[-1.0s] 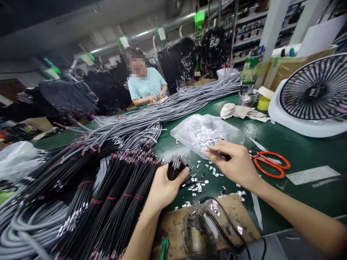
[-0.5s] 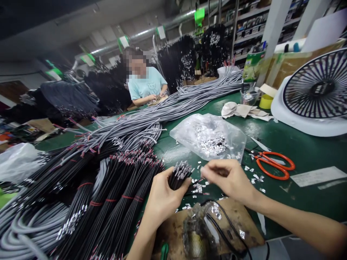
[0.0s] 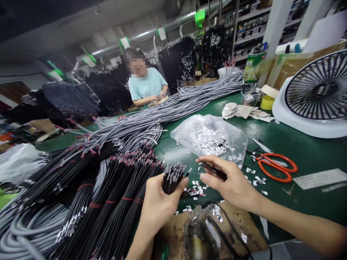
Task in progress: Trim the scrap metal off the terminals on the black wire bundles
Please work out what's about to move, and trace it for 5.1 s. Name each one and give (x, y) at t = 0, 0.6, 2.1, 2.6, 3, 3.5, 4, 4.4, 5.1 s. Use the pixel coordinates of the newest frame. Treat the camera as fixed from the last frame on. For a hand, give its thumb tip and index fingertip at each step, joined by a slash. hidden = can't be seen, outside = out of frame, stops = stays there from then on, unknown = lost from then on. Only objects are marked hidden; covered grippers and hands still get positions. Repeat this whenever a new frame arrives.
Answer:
bundle of black wires with metal terminals: (172, 181) (175, 184) (180, 186) (176, 176) (181, 178) (173, 182) (176, 183) (174, 187) (182, 184)
small black thread snips: (214, 170) (213, 178) (216, 174) (225, 156) (217, 169) (212, 175) (214, 178) (217, 176) (212, 170)
left hand: (187, 179)/(176, 191) (188, 182)/(181, 190) (197, 186)/(190, 196) (192, 176)/(186, 181) (192, 178)/(185, 187) (188, 179)/(181, 185) (190, 179)/(183, 183) (195, 188)/(191, 192) (199, 187)/(191, 191)
right hand: (200, 176)/(195, 170) (198, 176)/(190, 172) (198, 176)/(196, 178) (209, 157)/(208, 157) (199, 172)/(197, 172) (198, 175)/(190, 165) (198, 176)/(191, 173) (198, 178)/(195, 175) (197, 173)/(203, 179)

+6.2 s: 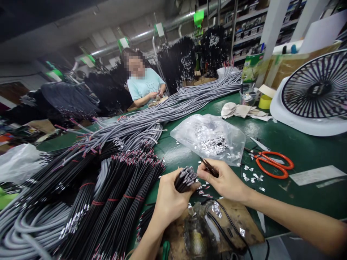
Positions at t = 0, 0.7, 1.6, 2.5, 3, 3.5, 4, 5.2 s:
bundle of black wires with metal terminals: (184, 181) (183, 179) (179, 178) (176, 178) (181, 182) (180, 180) (180, 177) (173, 179)
small black thread snips: (210, 168) (210, 175) (217, 163) (212, 173) (215, 173) (220, 159) (217, 173) (213, 174)
left hand: (198, 184)/(189, 189) (199, 183)/(191, 189) (191, 177)/(183, 185) (191, 177)/(186, 182) (197, 183)/(188, 191) (197, 181)/(187, 190) (195, 179)/(188, 190) (188, 177)/(180, 188)
right hand: (195, 172)/(201, 178) (199, 179)/(202, 181) (200, 164)/(197, 161) (197, 173)/(190, 170) (199, 174)/(197, 175) (202, 163)/(198, 167) (199, 177)/(206, 185) (198, 172)/(190, 170)

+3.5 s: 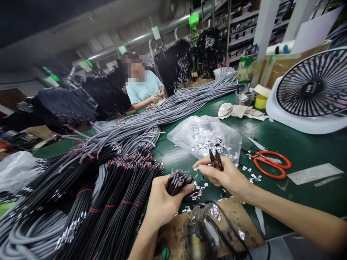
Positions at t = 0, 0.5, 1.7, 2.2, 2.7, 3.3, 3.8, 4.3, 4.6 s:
bundle of black wires with metal terminals: (177, 184) (178, 180) (170, 183) (171, 183) (168, 184) (179, 185) (177, 182) (177, 180) (174, 182)
small black thread snips: (216, 161) (214, 175) (209, 177) (210, 176) (211, 180) (215, 158) (213, 170) (214, 168) (212, 173)
left hand: (194, 184)/(185, 193) (192, 182)/(185, 193) (184, 180)/(177, 192) (186, 180)/(181, 188) (187, 183)/(183, 191) (198, 188)/(194, 191) (194, 184)/(188, 187) (191, 180)/(186, 188) (190, 181)/(180, 194)
right hand: (198, 166)/(195, 170) (196, 180)/(203, 188) (195, 175)/(187, 173) (194, 175)/(187, 173) (195, 179)/(187, 178) (198, 169)/(200, 174) (195, 174)/(199, 180) (197, 167)/(195, 170) (197, 175)/(189, 171)

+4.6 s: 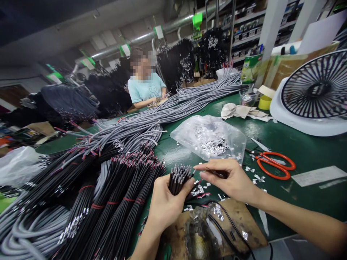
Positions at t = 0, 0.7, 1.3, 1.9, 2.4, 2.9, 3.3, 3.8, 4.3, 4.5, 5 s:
bundle of black wires with metal terminals: (178, 181) (177, 181) (171, 181) (181, 183) (184, 183) (177, 179) (182, 181) (173, 170) (178, 175) (179, 176) (177, 180)
small black thread snips: (217, 173) (214, 176) (217, 174) (213, 169) (213, 167) (219, 159) (214, 167) (222, 151) (213, 168) (215, 176) (218, 172)
left hand: (194, 179)/(184, 193) (192, 179)/(189, 181) (191, 180)/(187, 187) (197, 184)/(189, 187) (200, 184)/(191, 192) (193, 176)/(187, 183) (197, 180)/(192, 185) (188, 169)/(184, 176) (191, 174)/(189, 180) (193, 176)/(185, 189) (192, 178)/(185, 183)
right hand: (201, 173)/(193, 170) (199, 175)/(190, 171) (201, 173)/(193, 171) (200, 169)/(206, 178) (198, 173)/(201, 177) (201, 166)/(204, 171) (200, 171)/(197, 174) (212, 154)/(215, 161) (200, 170)/(194, 168) (200, 178)/(200, 185) (204, 173)/(193, 169)

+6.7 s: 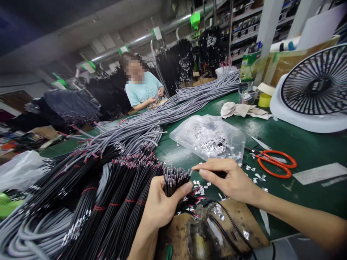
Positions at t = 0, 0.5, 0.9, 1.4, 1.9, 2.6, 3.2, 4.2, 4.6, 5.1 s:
bundle of black wires with metal terminals: (173, 183) (182, 182) (182, 181) (186, 177) (178, 175) (177, 179) (173, 183) (173, 183) (181, 187) (182, 183)
small black thread snips: (217, 173) (214, 169) (214, 173) (208, 169) (201, 164) (213, 177) (210, 174) (213, 175) (215, 171) (220, 148)
left hand: (192, 183)/(190, 189) (198, 182)/(189, 192) (198, 182)/(190, 189) (198, 179)/(193, 186) (192, 177)/(183, 187) (190, 177)/(183, 187) (187, 177)/(180, 186) (189, 179)/(182, 188) (197, 185)/(191, 194) (198, 184)/(184, 195)
right hand: (200, 174)/(192, 172) (200, 170)/(203, 176) (202, 173)/(204, 177) (202, 173)/(204, 173) (204, 167)/(200, 167) (194, 185)/(195, 189) (198, 175)/(189, 164) (199, 173)/(190, 173) (196, 176)/(201, 179) (215, 153)/(210, 157)

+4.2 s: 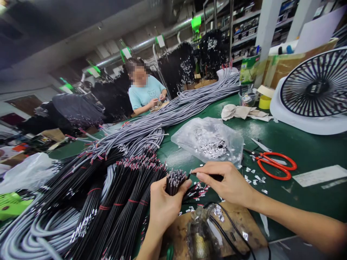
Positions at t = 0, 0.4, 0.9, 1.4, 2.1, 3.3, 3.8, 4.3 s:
bundle of black wires with metal terminals: (174, 184) (181, 188) (182, 184) (178, 178) (180, 183) (179, 187) (177, 192) (176, 191)
small black thread snips: (213, 176) (214, 173) (219, 150) (215, 175) (214, 164) (221, 171) (214, 178) (215, 180)
left hand: (189, 180)/(183, 189) (197, 186)/(192, 195) (198, 185)/(184, 196) (189, 178)/(185, 183) (193, 184)/(186, 192) (189, 182)/(185, 188) (188, 183)/(187, 188) (189, 183)/(190, 189)
right hand: (198, 174)/(190, 174) (196, 177)/(200, 180) (214, 155)/(210, 159) (198, 187)/(207, 192) (199, 169)/(204, 177) (200, 176)/(199, 190) (199, 178)/(190, 175) (199, 179)/(191, 176)

